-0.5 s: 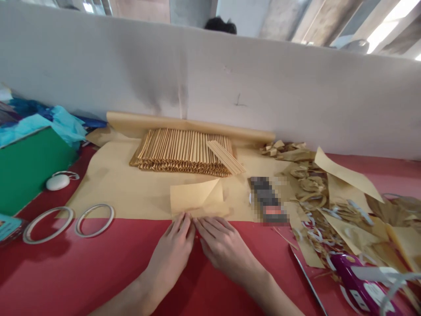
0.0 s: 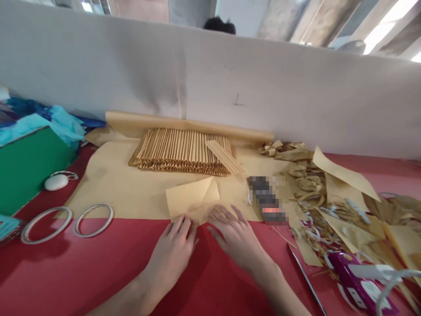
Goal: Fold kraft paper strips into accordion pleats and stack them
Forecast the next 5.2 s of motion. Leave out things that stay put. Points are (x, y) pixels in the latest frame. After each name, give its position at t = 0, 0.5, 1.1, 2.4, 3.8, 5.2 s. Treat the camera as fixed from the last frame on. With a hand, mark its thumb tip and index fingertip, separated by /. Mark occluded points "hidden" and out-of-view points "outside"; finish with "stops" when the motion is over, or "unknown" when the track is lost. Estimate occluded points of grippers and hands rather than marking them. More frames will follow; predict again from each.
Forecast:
folded kraft paper sheet: (193, 201) (194, 218) (195, 220) (195, 219) (193, 216) (203, 242)
left hand: (191, 238)/(196, 225) (199, 239)/(206, 225) (201, 241)/(206, 218) (202, 243)/(207, 222) (203, 268)/(208, 268) (185, 221)/(192, 222)
right hand: (212, 226)/(204, 219) (209, 222)/(207, 219) (210, 221)/(203, 206) (220, 199)/(221, 195) (222, 195)/(222, 197) (210, 219)/(203, 219)

